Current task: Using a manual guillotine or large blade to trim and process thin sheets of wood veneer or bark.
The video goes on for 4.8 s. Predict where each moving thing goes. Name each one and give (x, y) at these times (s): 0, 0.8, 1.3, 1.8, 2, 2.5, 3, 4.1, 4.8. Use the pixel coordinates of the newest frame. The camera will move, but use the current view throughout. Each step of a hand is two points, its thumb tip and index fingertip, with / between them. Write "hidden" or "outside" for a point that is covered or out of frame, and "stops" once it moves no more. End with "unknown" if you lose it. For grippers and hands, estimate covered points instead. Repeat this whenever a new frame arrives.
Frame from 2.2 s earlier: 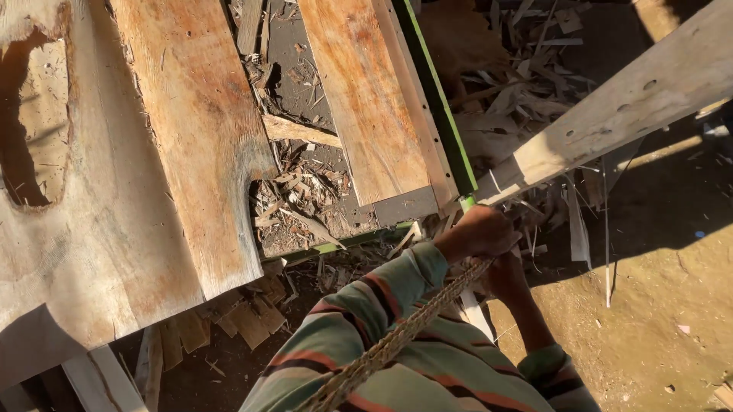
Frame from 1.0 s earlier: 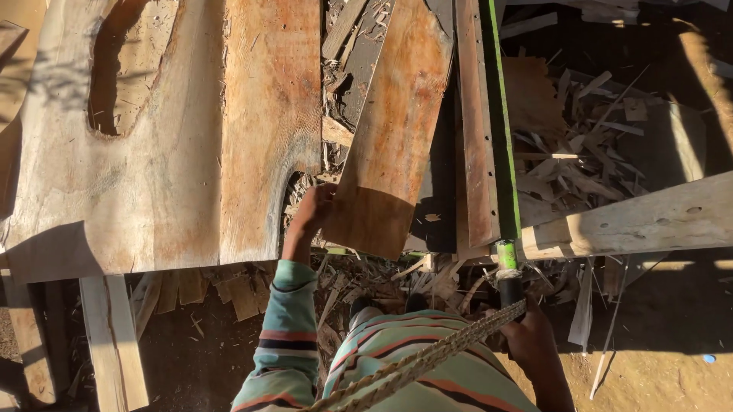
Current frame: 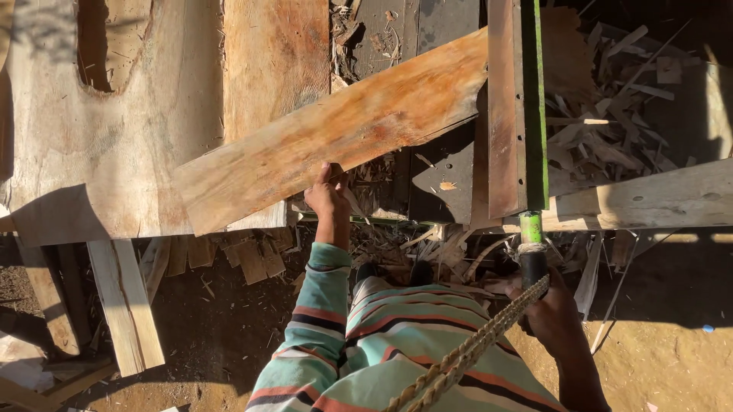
green guillotine blade lever: (520, 114) (511, 131) (526, 121) (514, 127) (527, 135) stops
wide orange rectangular veneer sheet: (341, 132) (333, 110) (334, 111) (317, 116) (299, 126) (373, 124) (408, 151) (378, 141) (51, 278)
left hand: (323, 166)/(322, 172) (308, 136)/(303, 134) (309, 136)/(305, 136) (297, 140)/(292, 140) (275, 138)/(263, 132) (335, 111)/(303, 91) (369, 235)/(369, 225) (346, 253)/(346, 239) (129, 359)/(102, 344)
right hand: (510, 287)/(519, 284) (502, 290)/(509, 271) (518, 289)/(536, 266) (515, 279)/(515, 277) (492, 283)/(507, 262) (437, 246)/(439, 238) (444, 246)/(444, 242) (423, 266)/(418, 259) (247, 271)/(236, 261)

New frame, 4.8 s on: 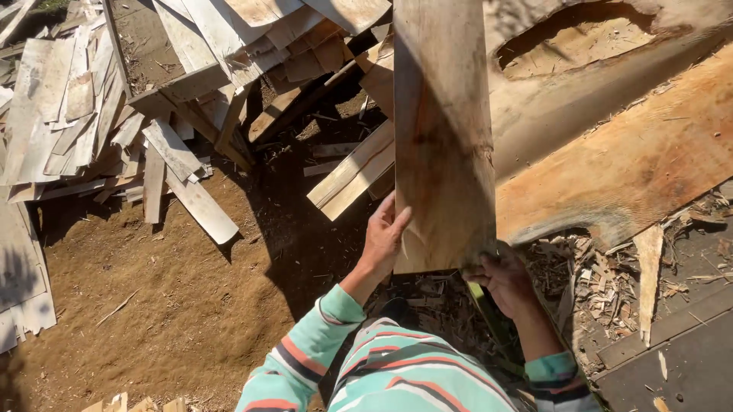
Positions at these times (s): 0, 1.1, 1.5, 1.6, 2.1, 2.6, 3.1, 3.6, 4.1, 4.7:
pale split veneer piece: hidden hidden outside outside outside outside outside (688, 229) stops
left hand: (411, 205)/(397, 177) (544, 402)/(551, 402) (637, 406)/(644, 399) outside outside/(685, 403) outside/(677, 395) outside/(674, 390) outside/(675, 391) outside/(677, 393) outside/(684, 391)
right hand: (485, 247)/(480, 232) (491, 391)/(492, 378) outside outside outside outside outside outside outside (651, 411)/outside

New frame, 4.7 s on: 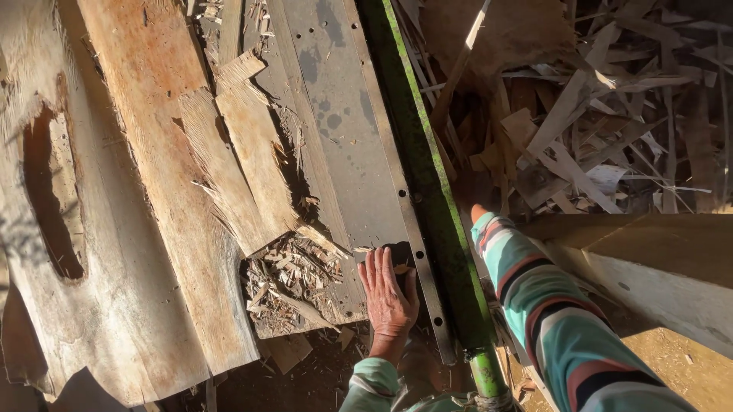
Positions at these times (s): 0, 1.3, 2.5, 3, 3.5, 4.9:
narrow tapered orange veneer strip: hidden (452, 247) (277, 164) stops
left hand: (411, 272)/(383, 247) (436, 366)/(421, 293) outside unknown
right hand: (453, 186)/(465, 182) (411, 249)/(430, 200) (474, 214)/(475, 206) (484, 152)/(485, 144) (473, 138)/(474, 132) (571, 187)/(568, 181)

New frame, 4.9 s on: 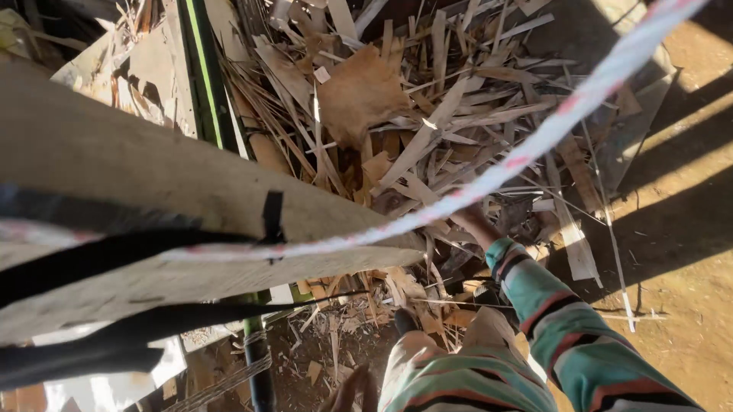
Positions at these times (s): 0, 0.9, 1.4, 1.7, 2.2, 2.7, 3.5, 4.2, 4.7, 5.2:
green guillotine blade lever: (212, 97) (212, 97) (212, 97) (212, 97) (212, 97) (212, 97) (212, 97) (212, 97) (223, 203) (221, 205)
narrow tapered orange veneer strip: (195, 204) (195, 204) (195, 204) (195, 204) (195, 204) (195, 204) (195, 204) (207, 208) (212, 195) (210, 208)
broad ragged veneer piece with pointed tail: (361, 97) (336, 100) (382, 116) (545, 171) (466, 383) outside (108, 293) stops
left hand: (362, 401)/(351, 380) (448, 119)/(438, 123) (429, 174)/(375, 166) (487, 219)/(481, 213) outside unknown
right hand: (441, 203)/(442, 200) (385, 136)/(393, 123) (418, 122)/(419, 126) (496, 204)/(492, 197) (493, 411)/(459, 373) outside outside (388, 377)/(390, 360) (357, 361)/(378, 298) (344, 345)/(365, 293)

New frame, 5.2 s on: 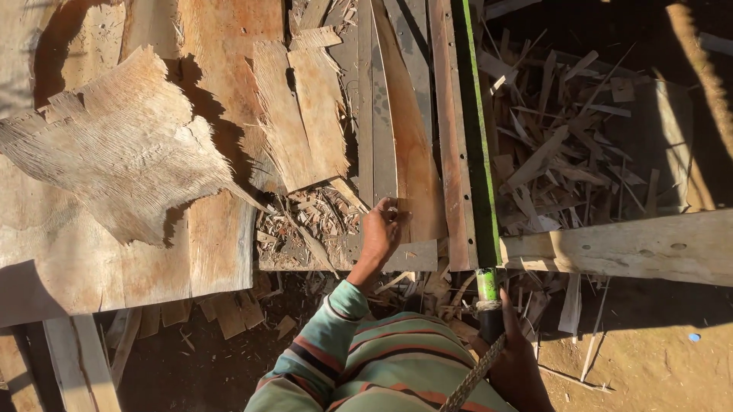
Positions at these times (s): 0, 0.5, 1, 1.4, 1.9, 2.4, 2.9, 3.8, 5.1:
green guillotine blade lever: (467, 143) (464, 147) (466, 157) (464, 162) (453, 166) (455, 162) (460, 161) (464, 159) (455, 166)
narrow tapered orange veneer strip: (409, 132) (414, 143) (417, 132) (417, 133) (416, 134) (406, 134) (394, 139) (317, 229) (303, 200)
left hand: (407, 217)/(403, 206) (407, 230)/(402, 223) (411, 204)/(401, 194) (408, 200)/(401, 189) (408, 201)/(402, 189) (393, 205)/(393, 188) (367, 212)/(342, 199) (236, 249)/(243, 242) (299, 256)/(304, 244)
right hand: (469, 336)/(503, 291) (475, 340)/(507, 291) (472, 336)/(502, 294) (468, 333)/(498, 288) (454, 323)/(474, 286) (461, 320)/(487, 285) (461, 327)/(498, 291) (476, 329)/(510, 288) (475, 334)/(504, 302)

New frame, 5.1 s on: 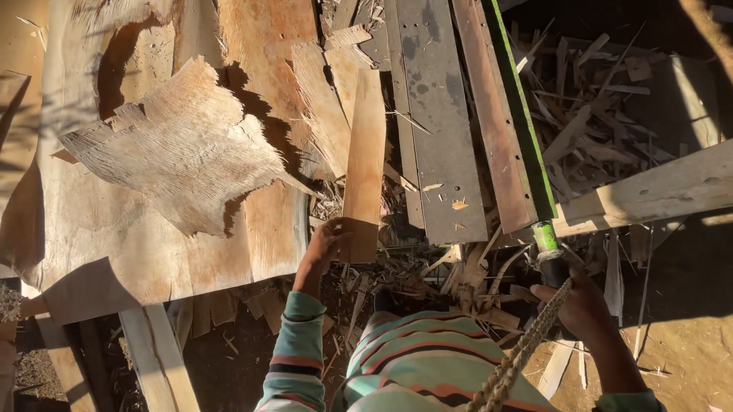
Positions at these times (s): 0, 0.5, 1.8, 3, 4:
green guillotine blade lever: (510, 120) (498, 43) (501, 83) (508, 129) (519, 140)
pale split veneer piece: (330, 101) (330, 101) (337, 95) (423, 129) (422, 164)
narrow tapered orange veneer strip: (365, 166) (328, 192) hidden hidden hidden
left hand: (350, 233)/(352, 222) (363, 285)/(357, 266) (350, 152)/(353, 154) (397, 200)/(376, 178) (403, 237)/(393, 234)
right hand: (534, 288)/(558, 257) (536, 247)/(527, 228) (534, 272)/(536, 264) (530, 274)/(541, 260) (531, 267)/(505, 257)

